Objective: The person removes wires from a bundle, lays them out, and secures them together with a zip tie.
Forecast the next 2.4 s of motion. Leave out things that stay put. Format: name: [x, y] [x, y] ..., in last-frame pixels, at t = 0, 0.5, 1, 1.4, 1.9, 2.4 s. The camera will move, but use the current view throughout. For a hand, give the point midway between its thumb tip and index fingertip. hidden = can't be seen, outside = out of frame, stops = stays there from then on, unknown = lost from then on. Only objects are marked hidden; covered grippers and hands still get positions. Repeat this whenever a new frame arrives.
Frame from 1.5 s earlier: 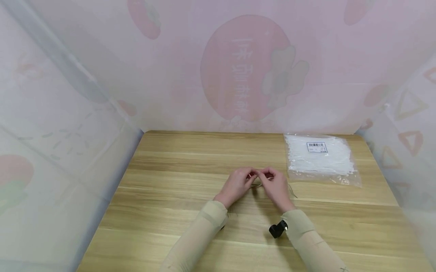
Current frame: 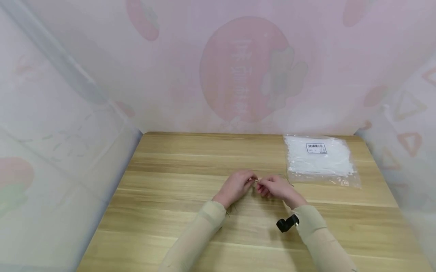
bundle of thin colored wires: [256, 180] [256, 180] [254, 180] [253, 174] [250, 168] [246, 167]
white zip tie: [258, 181] [258, 181] [257, 180] [258, 175] [255, 171] [248, 168]
left hand: [250, 179] [251, 180] [247, 180] [248, 174] [246, 167] [234, 169]
right hand: [252, 184] [254, 185] [254, 184] [256, 181] [250, 178] [250, 158]

